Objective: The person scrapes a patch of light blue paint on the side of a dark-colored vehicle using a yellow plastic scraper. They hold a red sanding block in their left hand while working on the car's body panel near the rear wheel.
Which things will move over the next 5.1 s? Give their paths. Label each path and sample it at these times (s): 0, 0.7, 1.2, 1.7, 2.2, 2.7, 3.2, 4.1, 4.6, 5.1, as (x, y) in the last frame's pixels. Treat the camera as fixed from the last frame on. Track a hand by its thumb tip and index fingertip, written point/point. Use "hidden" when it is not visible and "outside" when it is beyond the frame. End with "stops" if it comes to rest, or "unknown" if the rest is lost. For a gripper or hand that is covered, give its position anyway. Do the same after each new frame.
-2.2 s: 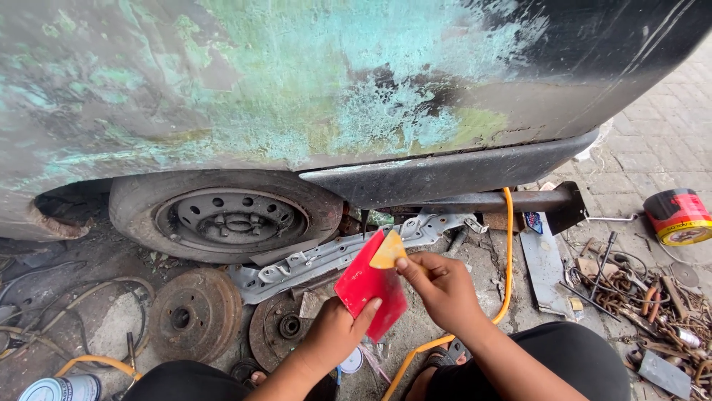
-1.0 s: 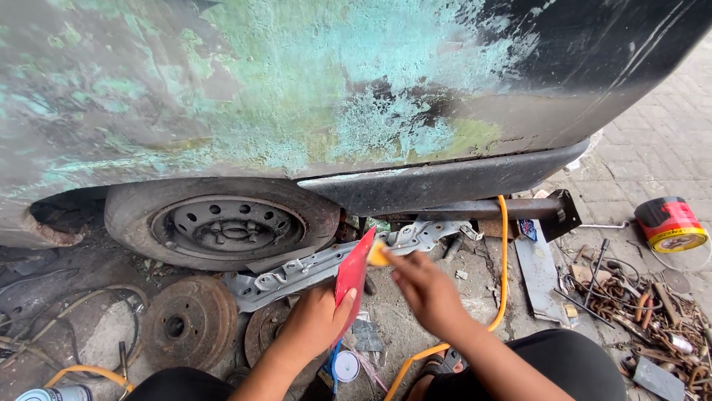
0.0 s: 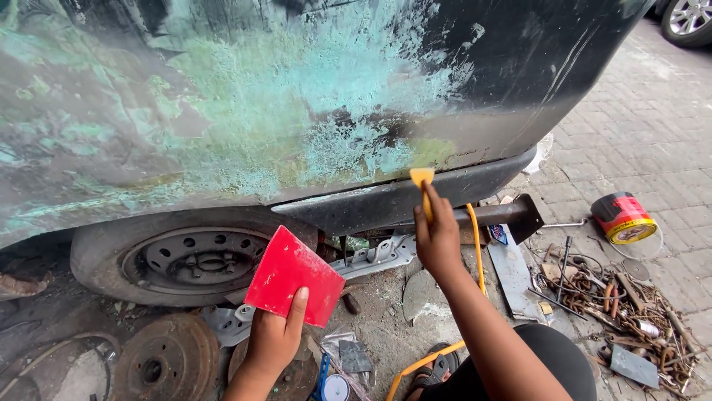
red rectangular plastic spreader: (295, 278) (280, 271) (289, 271) (305, 279) (331, 303) (329, 318) (326, 301) (261, 276) (273, 274) (295, 278)
yellow plastic scraper: (424, 184) (378, 145) (377, 159) (359, 279) (372, 243) (375, 248) (379, 253) (426, 71) (412, 123) (367, 262)
left hand: (307, 299)/(299, 276) (292, 287)/(289, 272) (299, 289)/(292, 271) (312, 298)/(310, 299) (334, 310)/(319, 332) (332, 324)/(329, 296) (326, 312)/(315, 332) (273, 293)/(266, 272) (281, 290)/(280, 272) (303, 293)/(295, 291)
right hand: (418, 210)/(426, 181) (373, 179)/(380, 144) (380, 194)/(383, 164) (375, 282)/(362, 280) (389, 265)/(380, 238) (366, 307)/(352, 317) (395, 275)/(383, 253) (422, 114)/(430, 73) (418, 161)/(421, 125) (384, 270)/(373, 264)

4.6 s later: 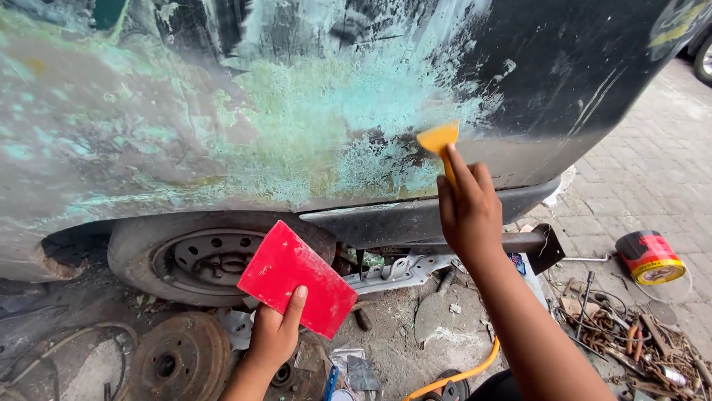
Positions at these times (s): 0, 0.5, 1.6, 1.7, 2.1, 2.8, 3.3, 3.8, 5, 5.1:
red rectangular plastic spreader: (296, 278) (316, 284) (323, 290) (350, 301) (338, 326) (275, 234) (278, 218) (265, 270) (311, 331) (278, 334)
yellow plastic scraper: (442, 145) (385, 276) (360, 305) (360, 305) (455, 199) (377, 171) (341, 229) (312, 203) (344, 302) (351, 312)
left hand: (303, 294)/(302, 278) (323, 300)/(314, 297) (329, 315)/(322, 319) (337, 319)/(346, 307) (337, 333)/(328, 341) (274, 239)/(282, 235) (285, 231)/(279, 230) (269, 278)/(270, 294) (320, 350)/(318, 355) (300, 350)/(299, 336)
right hand: (444, 181)/(450, 148) (401, 285)/(390, 278) (375, 313)/(365, 308) (372, 309)/(361, 305) (461, 229)/(460, 203) (394, 204)/(377, 179) (355, 242)/(345, 229) (341, 230)/(319, 198) (371, 333)/(354, 307) (379, 336)/(359, 316)

